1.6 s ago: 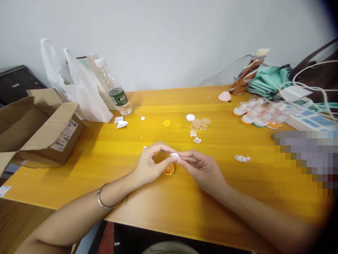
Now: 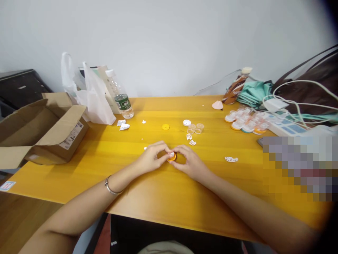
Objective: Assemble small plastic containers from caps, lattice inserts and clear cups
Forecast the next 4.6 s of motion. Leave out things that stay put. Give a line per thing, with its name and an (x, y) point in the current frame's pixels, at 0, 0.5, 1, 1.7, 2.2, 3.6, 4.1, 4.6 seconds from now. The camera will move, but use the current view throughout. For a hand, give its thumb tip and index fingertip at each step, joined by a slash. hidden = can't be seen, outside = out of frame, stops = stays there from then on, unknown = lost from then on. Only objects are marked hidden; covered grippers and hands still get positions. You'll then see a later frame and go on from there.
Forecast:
orange round base cap: (172, 158) (175, 157) (176, 158) (176, 153) (180, 152) (177, 159) (177, 162) (176, 163)
white patterned lattice insert: (172, 154) (176, 153) (176, 153) (176, 148) (177, 148) (176, 151) (176, 153) (175, 154)
small clear plastic cup: (192, 129) (192, 129) (191, 125) (174, 144) (175, 148) (176, 150) stops
left hand: (172, 156)/(172, 156) (182, 125)/(187, 120) (193, 126)/(194, 121) (172, 143)/(172, 134) (176, 149)/(174, 143) (174, 147)/(174, 143) (175, 150)/(182, 143) (173, 151)/(182, 141)
right hand: (172, 161)/(170, 154) (175, 162)/(175, 155) (174, 163)/(175, 154) (175, 157)/(173, 149) (176, 156)/(175, 148) (181, 153)/(175, 157) (179, 158)/(174, 155) (179, 161)/(173, 157)

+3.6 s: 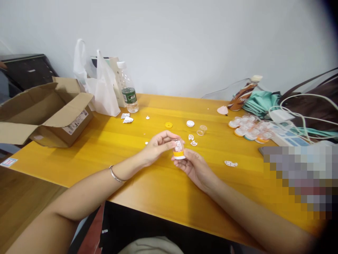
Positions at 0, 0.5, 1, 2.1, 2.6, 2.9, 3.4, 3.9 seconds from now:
left hand: (177, 143)/(177, 140) (178, 145)/(186, 139) (176, 146)/(186, 138) (177, 147)/(181, 139) (179, 142)/(175, 139) (179, 147)/(183, 137) stops
right hand: (183, 150)/(177, 153) (181, 154)/(175, 151) (180, 157)/(174, 153) (179, 156)/(174, 148) (178, 155)/(173, 146) (180, 155)/(174, 145) (179, 157)/(174, 146) (182, 154)/(174, 153)

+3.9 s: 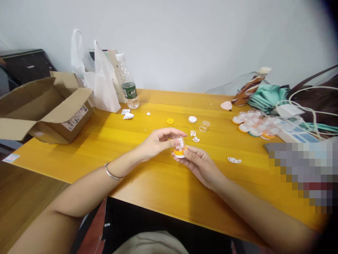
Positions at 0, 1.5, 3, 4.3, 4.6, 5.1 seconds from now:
orange round base cap: (180, 153) (186, 149) (180, 157) (184, 151) (184, 150) (188, 149)
white patterned lattice insert: (180, 144) (179, 144) (175, 149) (178, 150) (177, 145) (180, 146)
small clear plastic cup: (180, 143) (178, 143) (174, 148) (176, 149) (176, 145) (178, 145)
left hand: (180, 142)/(186, 135) (181, 147)/(180, 142) (180, 148)/(171, 148) (181, 145)/(167, 151) (179, 152)/(186, 139) (181, 149)/(180, 144)
right hand: (185, 151)/(176, 149) (181, 154)/(179, 142) (182, 153)/(172, 149) (180, 155)/(179, 142) (183, 151)/(179, 141) (184, 152)/(182, 140)

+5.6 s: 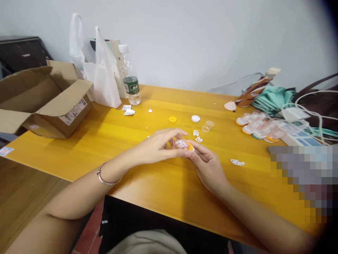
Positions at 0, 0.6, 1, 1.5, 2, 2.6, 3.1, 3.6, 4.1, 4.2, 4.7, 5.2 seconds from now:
left hand: (186, 150)/(186, 142) (185, 151)/(183, 143) (186, 154)/(184, 146) (184, 152)/(197, 133) (182, 144)/(189, 137) (183, 148)/(191, 144) (180, 149)/(187, 134) (180, 147)/(190, 138) (181, 149)/(192, 137) (182, 148)/(190, 133) (182, 147)/(188, 136) (185, 147)/(190, 135)
right hand: (187, 151)/(184, 141) (188, 151)/(187, 140) (187, 153)/(186, 142) (192, 149)/(186, 143) (189, 151)/(185, 144) (192, 150)/(183, 146) (189, 148)/(184, 145) (190, 148)/(183, 146) (190, 147)/(183, 145) (191, 147)/(183, 145) (190, 147)/(183, 144) (194, 147)/(185, 143)

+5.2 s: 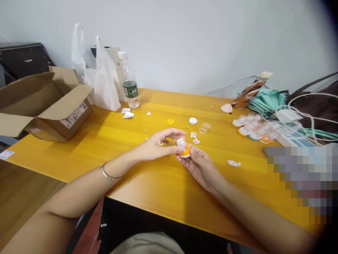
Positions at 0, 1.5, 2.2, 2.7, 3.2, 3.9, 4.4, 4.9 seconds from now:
orange round base cap: (185, 152) (189, 149) (192, 156) (188, 149) (186, 148) (228, 132) (230, 130) (233, 128)
white patterned lattice insert: (181, 142) (183, 141) (190, 148) (184, 143) (185, 143) hidden hidden hidden
small clear plastic cup: (181, 141) (183, 140) (189, 147) (183, 142) (185, 143) hidden hidden hidden
left hand: (182, 149)/(186, 137) (186, 150)/(185, 144) (194, 161)/(196, 153) (189, 152)/(188, 147) (187, 153)/(191, 142) (188, 168)/(194, 158) (188, 172)/(193, 165) (183, 157)/(188, 152)
right hand: (190, 149)/(182, 145) (195, 143)/(183, 146) (193, 146)/(189, 156) (191, 150)/(189, 147) (191, 148)/(188, 141) (228, 127)/(235, 132) (225, 127)/(226, 131) (229, 128)/(228, 129)

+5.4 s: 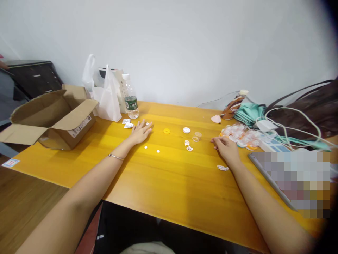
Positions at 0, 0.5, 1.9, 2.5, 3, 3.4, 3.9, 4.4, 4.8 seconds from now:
yellow plastic disc cap: (166, 131) (166, 131) (174, 153) (175, 155) (176, 155) (173, 157) stops
left hand: (151, 129)/(151, 123) (175, 159)/(178, 143) (174, 159)/(178, 148) (178, 162)/(178, 155) (144, 139)/(143, 138) (145, 137)/(145, 139) (169, 152)/(169, 154) (172, 159)/(174, 161) (169, 159)/(173, 159)
right hand: (214, 138)/(212, 141) (214, 138)/(211, 141) (214, 136)/(211, 137) (204, 138)/(201, 140) (176, 163)/(178, 154) (175, 161)/(174, 157) stops

